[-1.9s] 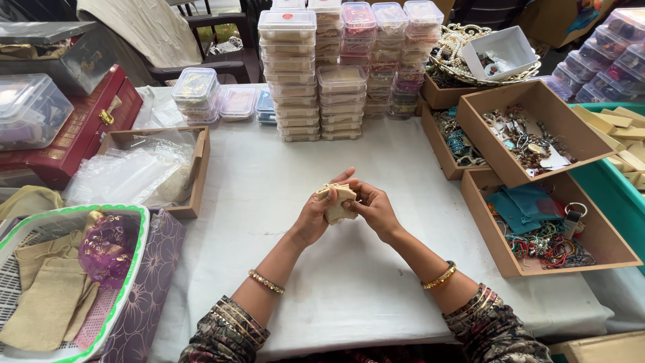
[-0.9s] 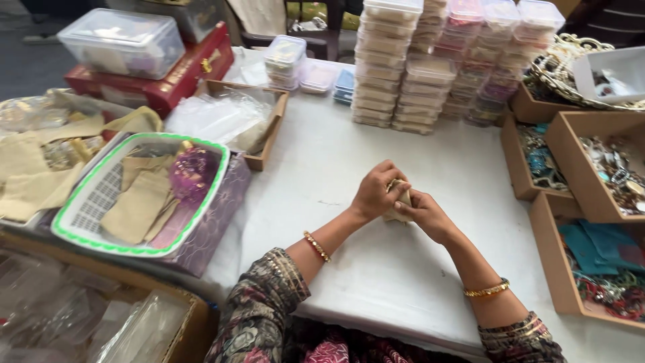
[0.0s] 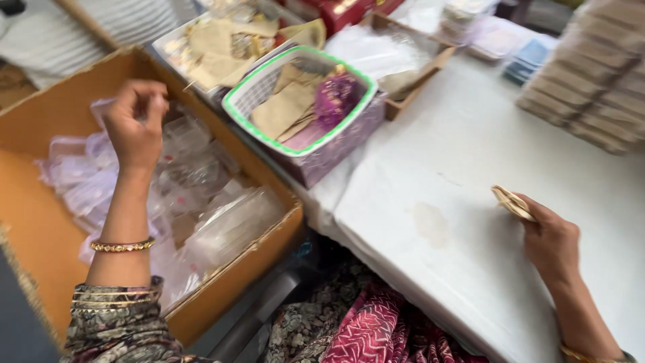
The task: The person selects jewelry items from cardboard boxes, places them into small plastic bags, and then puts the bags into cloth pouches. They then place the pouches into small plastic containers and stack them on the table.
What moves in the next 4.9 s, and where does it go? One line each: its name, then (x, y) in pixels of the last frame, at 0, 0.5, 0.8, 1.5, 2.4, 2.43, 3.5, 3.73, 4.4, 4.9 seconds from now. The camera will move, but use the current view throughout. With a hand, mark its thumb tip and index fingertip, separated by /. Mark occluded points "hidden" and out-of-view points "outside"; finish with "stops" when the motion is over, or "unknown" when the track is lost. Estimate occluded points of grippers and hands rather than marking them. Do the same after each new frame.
folded beige cloth pouch: (513, 204) (511, 214) (509, 213) (505, 214) (508, 205) (507, 206) (514, 205) (518, 205) (534, 212) (538, 209)
small clear plastic container with hinged lid: hidden (183, 176) (183, 177) (186, 159) (401, 66) (427, 72) (530, 206) (532, 202) (539, 209) (541, 208)
left hand: (160, 94)/(163, 96) (188, 210)/(196, 186) (191, 206)/(194, 193) (188, 187)/(202, 172) (356, 35)/(353, 48) (387, 44)/(380, 57) (520, 189)/(523, 186) (515, 203)/(527, 183) (503, 201)/(526, 203) (503, 219)/(511, 207)
right hand: (524, 212)/(519, 192) (530, 224)/(514, 203) (529, 225)/(513, 204) (526, 226)/(511, 201) (519, 214)/(512, 194) (519, 214)/(514, 196) (527, 219)/(527, 212) (527, 221)/(528, 214) (535, 241)/(547, 220) (542, 243)/(548, 207)

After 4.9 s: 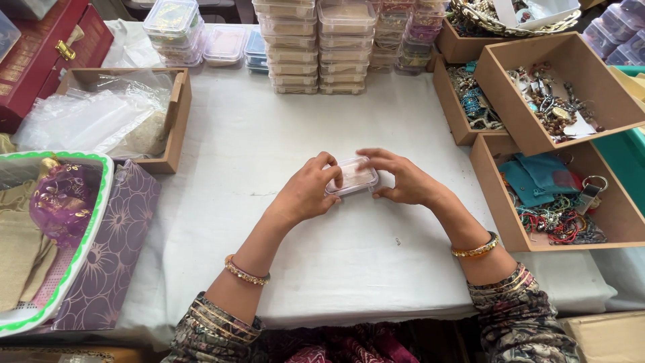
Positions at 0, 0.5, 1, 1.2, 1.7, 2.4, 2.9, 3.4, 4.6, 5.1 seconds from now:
left hand: (338, 203)/(335, 190) (335, 200)/(348, 156) (334, 200)/(350, 152) (335, 199)/(351, 152) (335, 200)/(351, 160) (334, 202)/(350, 165) (345, 199)/(350, 175) (344, 202)/(353, 176) (336, 208)/(347, 172) (338, 208)/(348, 172)
right hand: (374, 199)/(357, 171) (375, 174)/(378, 163) (370, 176)/(375, 172) (369, 177)/(376, 169) (375, 176)/(374, 169) (376, 178)/(374, 171) (374, 199)/(358, 172) (363, 198)/(357, 165) (366, 196)/(356, 169) (363, 183)/(355, 162)

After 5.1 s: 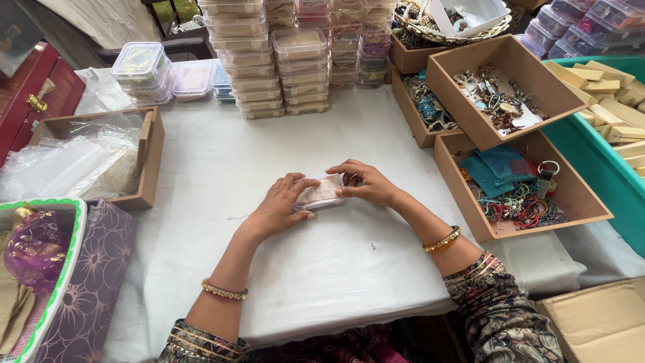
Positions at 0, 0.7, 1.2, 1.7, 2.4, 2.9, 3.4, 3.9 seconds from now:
folded beige cloth pouch: (319, 192) (320, 191) (320, 192) (319, 193) (317, 195) (318, 173) (228, 138) (297, 42)
small clear plastic container with hinged lid: (319, 193) (320, 192) (320, 193) (319, 194) (317, 195) (318, 173) (228, 138) (297, 44)
left hand: (313, 219)/(319, 184) (313, 220)/(318, 184) (311, 220)/(318, 185) (310, 220)/(319, 186) (314, 211)/(301, 182) (300, 180)/(287, 154) (224, 158)/(205, 138) (282, 49)/(263, 26)
right hand: (335, 193)/(326, 174) (338, 198)/(327, 175) (341, 207)/(327, 171) (340, 203)/(329, 176) (339, 205)/(325, 176) (338, 179)/(332, 152) (332, 192)/(326, 163) (330, 202)/(323, 182)

